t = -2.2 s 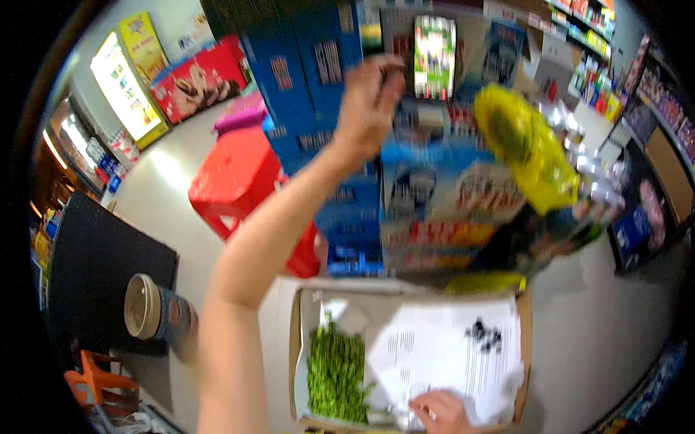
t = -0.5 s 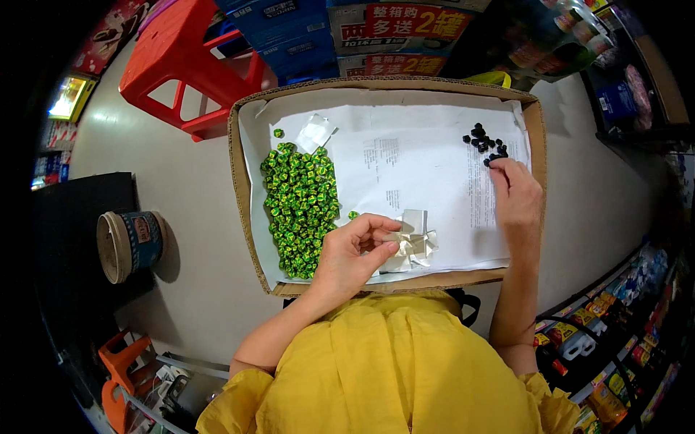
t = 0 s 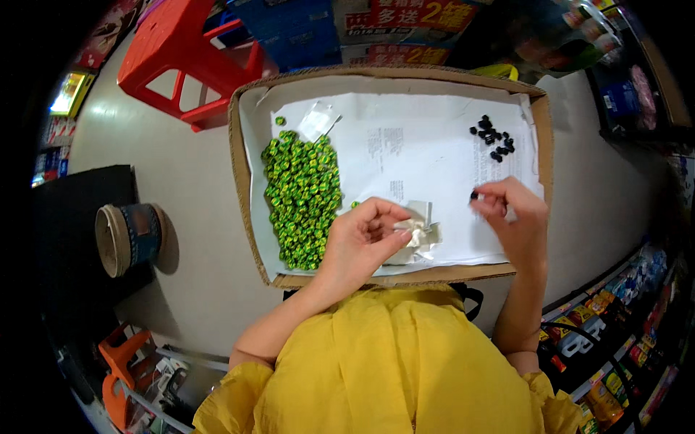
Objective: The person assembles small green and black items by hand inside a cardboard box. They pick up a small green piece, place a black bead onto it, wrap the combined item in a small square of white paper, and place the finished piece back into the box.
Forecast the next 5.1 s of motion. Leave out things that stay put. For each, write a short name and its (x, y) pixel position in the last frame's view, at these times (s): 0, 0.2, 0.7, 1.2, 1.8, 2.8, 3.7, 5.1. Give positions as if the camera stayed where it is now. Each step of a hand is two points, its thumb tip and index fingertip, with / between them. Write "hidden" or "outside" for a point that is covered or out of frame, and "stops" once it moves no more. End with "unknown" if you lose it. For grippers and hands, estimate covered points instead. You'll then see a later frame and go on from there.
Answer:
small black bead: (475, 195) (422, 237) (417, 234) (418, 244) (415, 241) (418, 240) (419, 244) (416, 261)
green and silver foil wrapper: (410, 228) (416, 229) (412, 230) (418, 239) (420, 236) (422, 234) (422, 237) (417, 258)
left hand: (408, 237)/(404, 218) (412, 233)/(410, 214) (410, 237)/(411, 212) (408, 249)/(408, 216) (404, 241)/(399, 217) (408, 243)/(398, 217) (404, 254)/(403, 221) (405, 265)/(405, 253)
right hand: (475, 205)/(482, 191) (427, 247)/(437, 236) (423, 243)/(430, 231) (426, 250)/(429, 250) (423, 247)/(432, 234) (428, 255)/(430, 248) (422, 252)/(428, 241) (417, 271)/(426, 265)

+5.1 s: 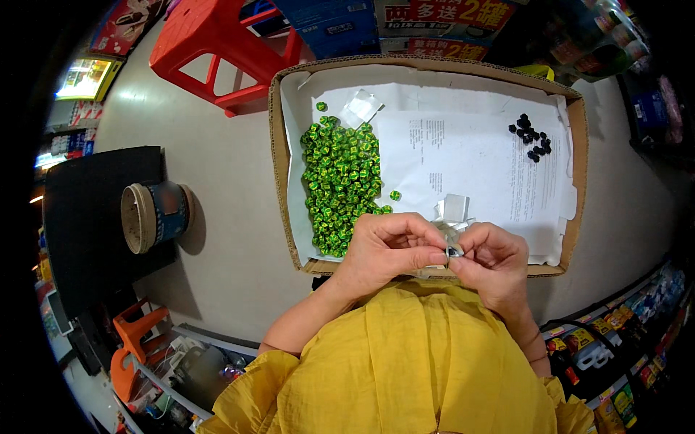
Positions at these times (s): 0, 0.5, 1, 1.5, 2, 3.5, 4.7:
green and silver foil wrapper: (453, 250) (443, 254) (439, 243) (433, 249) (437, 232) (447, 259) (443, 260)
left hand: (441, 256)/(441, 244) (431, 260)/(431, 249) (433, 246)/(433, 237) (432, 240)/(433, 234) (428, 228)/(434, 223) (437, 263)/(437, 251) (435, 271)/(410, 228)
right hand: (452, 263)/(461, 257) (448, 260)/(453, 255) (444, 249)/(445, 238) (446, 266)/(440, 257) (452, 251)/(441, 246) (452, 250)/(456, 244) (457, 263)/(456, 244)

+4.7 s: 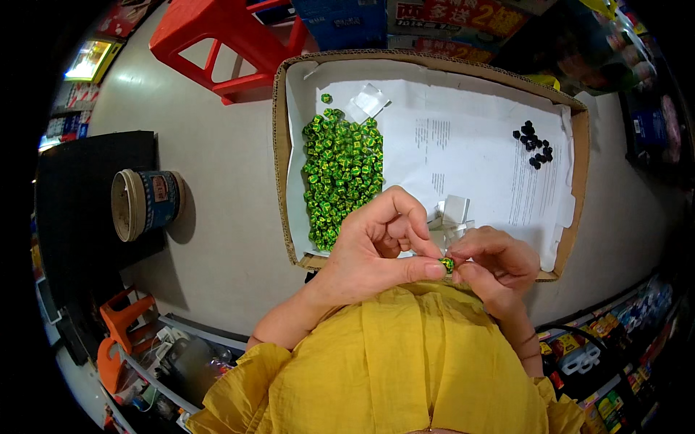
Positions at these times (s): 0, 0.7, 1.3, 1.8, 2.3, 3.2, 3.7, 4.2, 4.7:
green and silver foil wrapper: (447, 265) (444, 270) (445, 278) (444, 259) (449, 260) (452, 268) (448, 271) (446, 270) (432, 277)
left hand: (439, 275)/(416, 231) (436, 278)/(420, 241) (441, 288)/(421, 246) (428, 265)/(426, 255) (443, 276)/(444, 253) (437, 276)/(437, 257) (441, 282)/(435, 260) (439, 276)/(429, 257) (431, 286)/(422, 253)
right hand: (460, 268)/(461, 250) (455, 272)/(451, 266) (444, 275)/(442, 257) (449, 255)/(451, 250) (459, 254)/(457, 261) (454, 269)/(463, 265) (446, 278)/(457, 260) (456, 278)/(459, 262) (443, 293)/(440, 277)

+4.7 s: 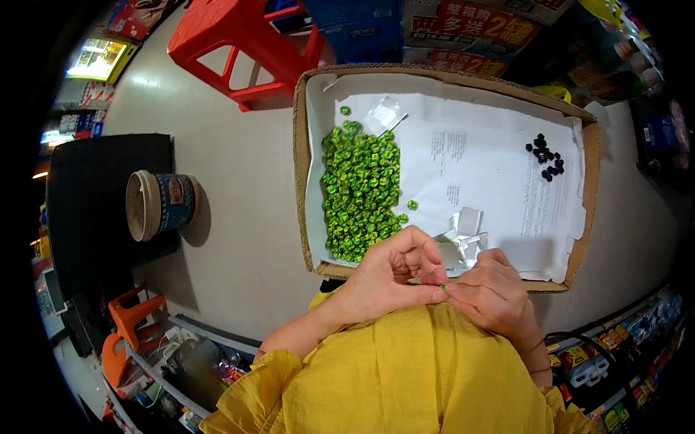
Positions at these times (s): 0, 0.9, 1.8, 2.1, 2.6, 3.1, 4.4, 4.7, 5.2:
green and silver foil wrapper: hidden hidden (468, 201) (475, 200) (485, 201) (475, 208) (482, 222) (481, 232) (485, 230)
small black bead: hidden hidden hidden hidden (525, 140) (500, 205) hidden (487, 237) (486, 236)
silver foil square: hidden (470, 218) (496, 192) (499, 193) hidden hidden hidden hidden hidden
left hand: (442, 294)/(434, 263) (433, 223)/(438, 211) (464, 215)/(469, 190) (473, 218)/(473, 189) (475, 203)/(473, 186) (463, 206)/(465, 187) (470, 225)/(470, 205) (471, 226)/(477, 207) (471, 232)/(475, 208)
right hand: (453, 302)/(451, 286) (517, 160)/(521, 151) (497, 197)/(510, 183) (503, 194)/(509, 188) (532, 154)/(531, 147) (501, 214)/(510, 199) (482, 243)/(491, 228) (483, 246)/(500, 231) (482, 247)/(496, 230)

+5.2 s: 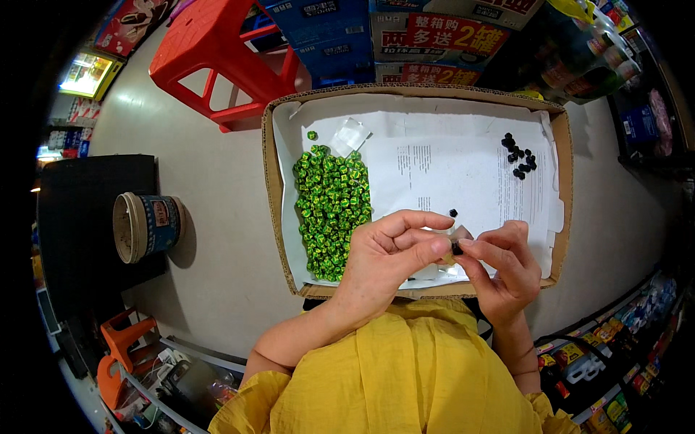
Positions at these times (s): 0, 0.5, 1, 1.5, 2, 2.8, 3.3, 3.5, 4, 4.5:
green and silver foil wrapper: (456, 243) (454, 255) (451, 262) (454, 264) (446, 263) (445, 273) (446, 258) (446, 256) (436, 253) (435, 262)
small black bead: (457, 248) (450, 255) (446, 264) (451, 268) (444, 270) hidden hidden hidden hidden hidden
left hand: (441, 245)/(446, 222) (438, 252)/(436, 224) (438, 260)/(432, 240) (444, 276)/(444, 245) (435, 279)/(427, 242) (435, 277)/(435, 244) (434, 267)/(430, 233) (434, 264)/(428, 231) (429, 259)/(421, 218) (423, 266)/(424, 212)
right hand: (455, 259)/(467, 242) (456, 278)/(454, 274) (448, 281)/(456, 275) (455, 276)/(469, 270) (449, 279)/(453, 265) (458, 295)/(454, 288) (442, 275)/(455, 258) (446, 263)/(456, 254) (451, 261)/(450, 254) (446, 264)/(444, 255)

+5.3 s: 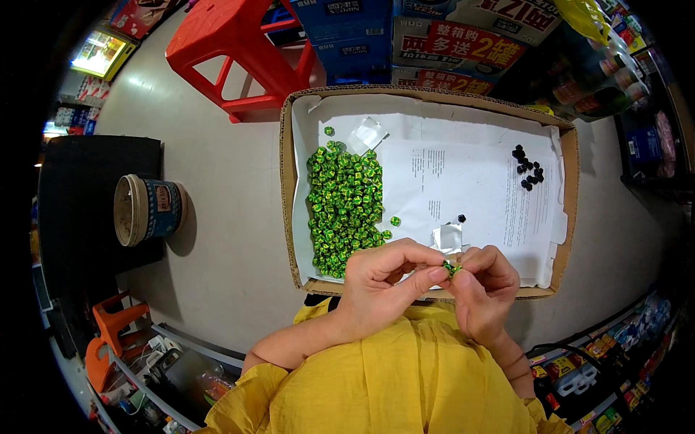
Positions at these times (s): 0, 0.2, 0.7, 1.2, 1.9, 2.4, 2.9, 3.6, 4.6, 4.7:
green and silver foil wrapper: (451, 268) (455, 270) (454, 288) (454, 288) (453, 269) (439, 272) (446, 272) (446, 273) (443, 283) (445, 284)
left hand: (441, 278)/(442, 263) (440, 276)/(443, 262) (440, 293)/(447, 277) (443, 292)/(451, 274) (440, 276)/(447, 260) (430, 269)/(428, 260) (435, 273)/(431, 266) (432, 278)/(440, 263) (437, 285)/(428, 241) (437, 286)/(430, 241)
right hand: (453, 277)/(463, 274) (455, 279)/(465, 265) (459, 296)/(463, 284) (451, 291)/(464, 284) (468, 257)/(455, 266) (442, 273)/(449, 264) (438, 281)/(446, 262) (436, 284)/(455, 268) (437, 293)/(444, 268) (438, 291)/(445, 270)

